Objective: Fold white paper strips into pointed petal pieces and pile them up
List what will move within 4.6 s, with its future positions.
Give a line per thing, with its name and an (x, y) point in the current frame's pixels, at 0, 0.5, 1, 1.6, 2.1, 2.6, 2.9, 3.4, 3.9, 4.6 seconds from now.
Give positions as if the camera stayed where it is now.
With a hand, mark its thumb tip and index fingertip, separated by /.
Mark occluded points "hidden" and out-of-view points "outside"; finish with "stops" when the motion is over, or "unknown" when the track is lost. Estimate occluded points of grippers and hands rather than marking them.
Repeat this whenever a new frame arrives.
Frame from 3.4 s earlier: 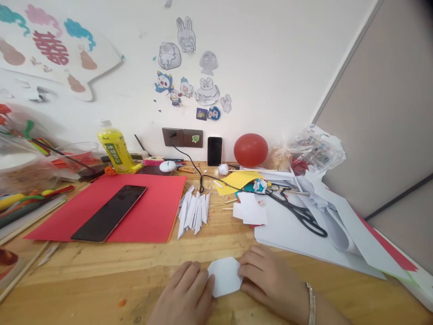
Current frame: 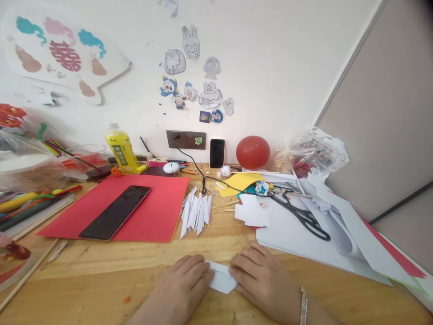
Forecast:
white paper piece folded into a petal: (221, 277) (220, 273) (220, 274) (219, 271) (220, 268) stops
left hand: (210, 282)/(217, 278) (208, 285)/(207, 294) (210, 280)/(206, 298) (205, 271)/(205, 289) (204, 267)/(206, 281) (200, 266)/(203, 280) (201, 264)/(205, 276) (201, 271)/(211, 278) (200, 289)/(208, 282) (210, 271)/(214, 280)
right hand: (234, 278)/(231, 276) (236, 271)/(236, 277) (235, 275)/(234, 284) (232, 273)/(232, 283) (237, 266)/(237, 274) (238, 264)/(237, 273) (239, 265)/(235, 273) (221, 272)/(222, 269) (238, 273)/(238, 280) (232, 266)/(230, 277)

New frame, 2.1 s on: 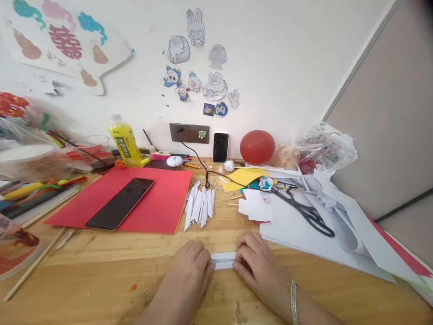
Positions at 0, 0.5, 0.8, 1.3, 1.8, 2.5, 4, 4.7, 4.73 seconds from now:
white paper piece folded into a petal: (223, 260) (222, 259) (222, 259) (222, 258) (222, 259) (225, 260) (230, 273) (222, 271) (222, 271)
left hand: (208, 259)/(209, 271) (204, 258)/(207, 271) (205, 255)/(208, 267) (204, 262)/(214, 269) (203, 279)/(211, 273) (214, 262)/(217, 271) (218, 271)/(213, 294) (217, 269)/(210, 284) (215, 268)/(209, 284)
right hand: (240, 258)/(240, 266) (241, 257)/(240, 266) (242, 257)/(239, 265) (225, 264)/(225, 261) (242, 265)/(241, 272) (235, 259)/(233, 269) (233, 268)/(230, 276) (239, 266)/(237, 280) (239, 266)/(238, 280)

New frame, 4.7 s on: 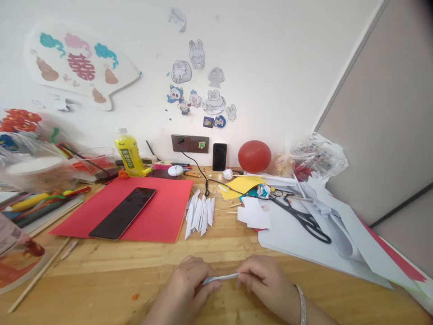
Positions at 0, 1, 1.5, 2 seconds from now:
white paper piece folded into a petal: (222, 278) (228, 289) (228, 298) (209, 241)
left hand: (216, 276)/(210, 292) (219, 292)/(206, 311) (227, 300)/(210, 316) (195, 253)/(199, 257)
right hand: (238, 272)/(238, 287) (244, 285)/(234, 292) (239, 299)/(230, 304) (245, 260)/(233, 257)

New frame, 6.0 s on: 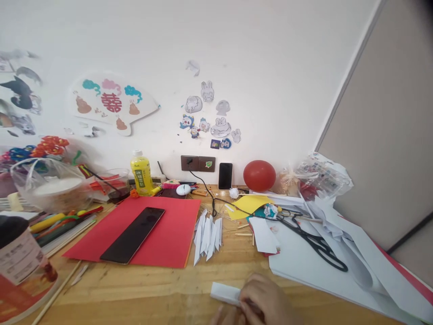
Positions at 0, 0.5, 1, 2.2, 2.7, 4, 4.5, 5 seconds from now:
right hand: (242, 297)/(242, 311) (245, 293)/(242, 300) (245, 290)/(241, 298) (242, 296)/(239, 292) (245, 298)/(244, 292) (245, 291)/(244, 294) (256, 297)/(250, 289) (255, 298)/(244, 284)

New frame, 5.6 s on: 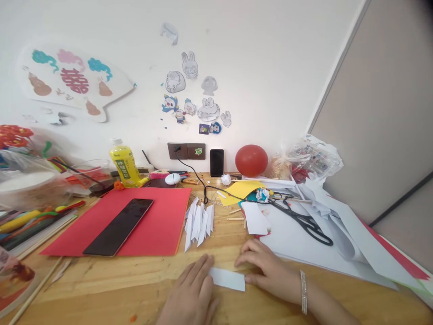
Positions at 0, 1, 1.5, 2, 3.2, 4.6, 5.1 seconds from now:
white rectangular paper strip: (225, 279) (218, 284) (221, 287) (220, 290) (220, 287) (231, 307) (240, 308)
left hand: (215, 290)/(215, 285) (216, 300)/(221, 305) (220, 305)/(225, 302) outside/(235, 314) outside/(236, 316) outside/(229, 311) outside/(237, 319)
right hand: (247, 279)/(236, 269) (237, 277)/(231, 292) (231, 301)/(232, 308) (231, 313)/(236, 302) (233, 300)/(235, 301) (236, 268)/(247, 277) (241, 277)/(238, 279)

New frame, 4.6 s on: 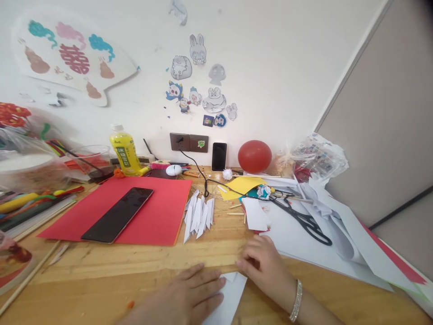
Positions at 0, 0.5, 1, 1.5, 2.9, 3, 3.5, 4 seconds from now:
white rectangular paper strip: (227, 299) (236, 299) (237, 305) (239, 307) (235, 288) (228, 281) (225, 288) (227, 283)
left hand: (206, 316)/(225, 303) (225, 321)/(233, 310) unknown
right hand: (234, 261)/(243, 271) (237, 270)/(235, 272) (231, 273)/(231, 284) (237, 281)/(226, 280) (244, 280)/(239, 280) (242, 279)/(238, 285) (241, 273)/(234, 284) (235, 301)/(238, 303)

